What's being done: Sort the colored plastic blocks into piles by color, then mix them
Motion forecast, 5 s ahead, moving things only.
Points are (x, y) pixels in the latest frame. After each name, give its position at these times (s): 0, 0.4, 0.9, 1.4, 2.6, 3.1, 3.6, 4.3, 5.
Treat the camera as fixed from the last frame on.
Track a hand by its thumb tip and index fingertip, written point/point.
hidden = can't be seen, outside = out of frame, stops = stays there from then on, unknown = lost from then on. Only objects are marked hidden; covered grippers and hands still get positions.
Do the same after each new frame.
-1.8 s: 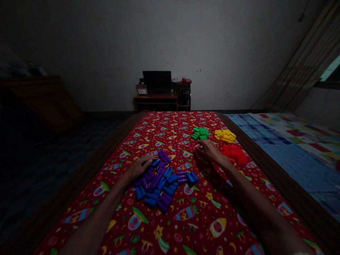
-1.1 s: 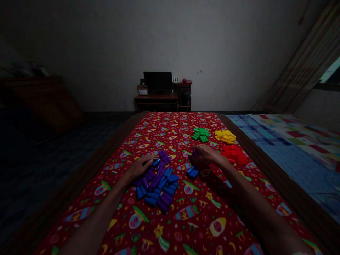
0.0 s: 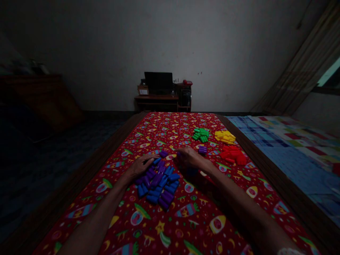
purple plastic block: (180, 155) (189, 154) (200, 153) hidden hidden hidden hidden hidden hidden
left hand: (155, 159)/(159, 159) (156, 160)/(159, 159) (155, 160)/(159, 160) (156, 160)/(159, 159) (155, 160)/(159, 159) (161, 165)/(162, 161) (160, 163)/(163, 162) (159, 160)/(163, 162) (155, 157)/(160, 152)
right hand: (182, 158)/(175, 154) (198, 154)/(194, 153) (165, 160)/(163, 161) (194, 147)/(193, 149) (173, 155)/(174, 157) (167, 158)/(164, 157) (192, 147)/(190, 147) (192, 154)/(189, 154) (165, 174)/(164, 177)

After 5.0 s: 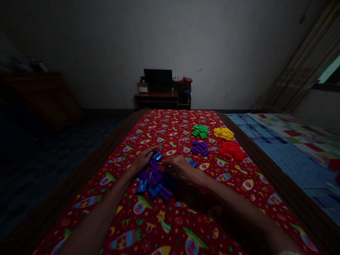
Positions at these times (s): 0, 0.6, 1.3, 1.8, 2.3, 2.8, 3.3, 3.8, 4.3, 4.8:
blue plastic block: hidden hidden hidden hidden hidden hidden hidden (144, 166) (159, 164) (162, 163)
left hand: (155, 153)/(160, 147) (154, 151)/(157, 148) (170, 160)/(168, 161) (173, 160)/(171, 161) (163, 152)/(163, 153) (157, 152)/(158, 149) (156, 152)/(158, 149) (148, 159)/(148, 159) (155, 171)/(162, 160) (168, 155)/(167, 145)
right hand: (165, 168)/(164, 171) (166, 156)/(169, 159) (192, 146)/(192, 148) (192, 144)/(193, 147) (191, 138)/(191, 143) (180, 151)/(176, 152) (169, 165)/(168, 163) (195, 142)/(196, 143) (187, 144)/(185, 148) (176, 157)/(173, 157)

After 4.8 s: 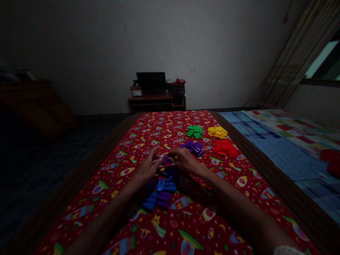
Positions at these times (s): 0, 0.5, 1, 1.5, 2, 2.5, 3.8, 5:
purple plastic block: (164, 200) (164, 200) (177, 170) (186, 148) hidden hidden hidden hidden
blue plastic block: (130, 195) (130, 195) (130, 195) (130, 195) (130, 195) (130, 195) (143, 182) hidden
blue plastic block: (150, 201) (150, 201) (150, 201) (150, 201) (150, 201) hidden (156, 199) (160, 175)
left hand: (162, 158)/(161, 148) (160, 163)/(161, 161) (157, 163)/(160, 160) (156, 163)/(160, 161) (155, 161)/(160, 159) (153, 160)/(158, 158) (155, 215)/(149, 177) (160, 156)/(164, 153)
right hand: (170, 160)/(167, 160) (183, 148)/(181, 150) (164, 207)/(154, 204) (187, 154)/(182, 149) (174, 167)/(168, 167) (150, 194)/(145, 198) (174, 198)/(168, 172) (215, 171)/(210, 163)

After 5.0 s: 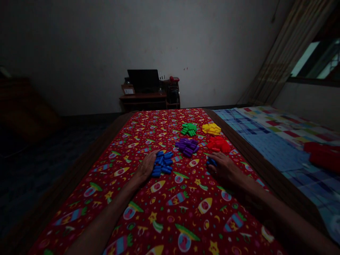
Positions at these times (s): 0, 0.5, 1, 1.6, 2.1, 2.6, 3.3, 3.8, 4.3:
blue plastic block: (167, 170) (167, 170) (167, 170) (167, 170) (167, 170) (167, 170) (203, 161) (205, 164) (205, 164)
left hand: (155, 155)/(159, 151) (154, 156)/(158, 151) (155, 156)/(159, 151) (155, 156)/(159, 151) (155, 156)/(160, 152) (154, 156)/(159, 152) (155, 156)/(160, 152) (153, 155)/(156, 150) (160, 161)/(162, 157)
right hand: (209, 166)/(205, 159) (168, 174)/(160, 164) (198, 161)/(193, 156) (180, 161)/(176, 160) (189, 163)/(187, 158) unknown

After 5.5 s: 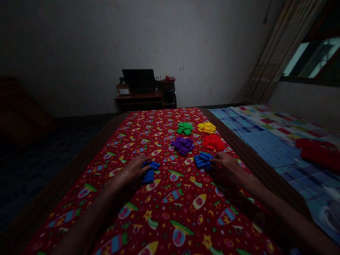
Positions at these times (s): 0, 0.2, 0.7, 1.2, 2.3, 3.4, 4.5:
blue plastic block: (148, 177) (148, 177) (148, 177) (148, 177) (152, 175) (178, 185) (211, 178)
left hand: (152, 164)/(153, 161) (151, 166)/(151, 162) (172, 169)/(172, 167) (161, 163)/(159, 161) (150, 182)/(156, 171) (182, 181)/(182, 165) (174, 171)/(177, 172)
right hand: (212, 165)/(212, 166) (211, 162)/(210, 163) (178, 175)/(172, 166) (207, 156)/(203, 153) (211, 152)/(207, 151) (185, 184)/(176, 175) (214, 181)/(208, 175)

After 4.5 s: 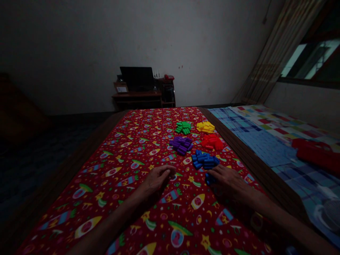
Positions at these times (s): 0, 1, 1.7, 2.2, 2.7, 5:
left hand: (172, 171)/(175, 172) (172, 171)/(175, 173) (171, 170)/(173, 172) (108, 157)/(111, 151) (105, 158)/(106, 153) unknown
right hand: (212, 181)/(207, 174) (209, 153)/(205, 151) (219, 146)/(216, 151) (229, 131)/(225, 137) (228, 132)/(224, 138) (207, 116)/(201, 121)

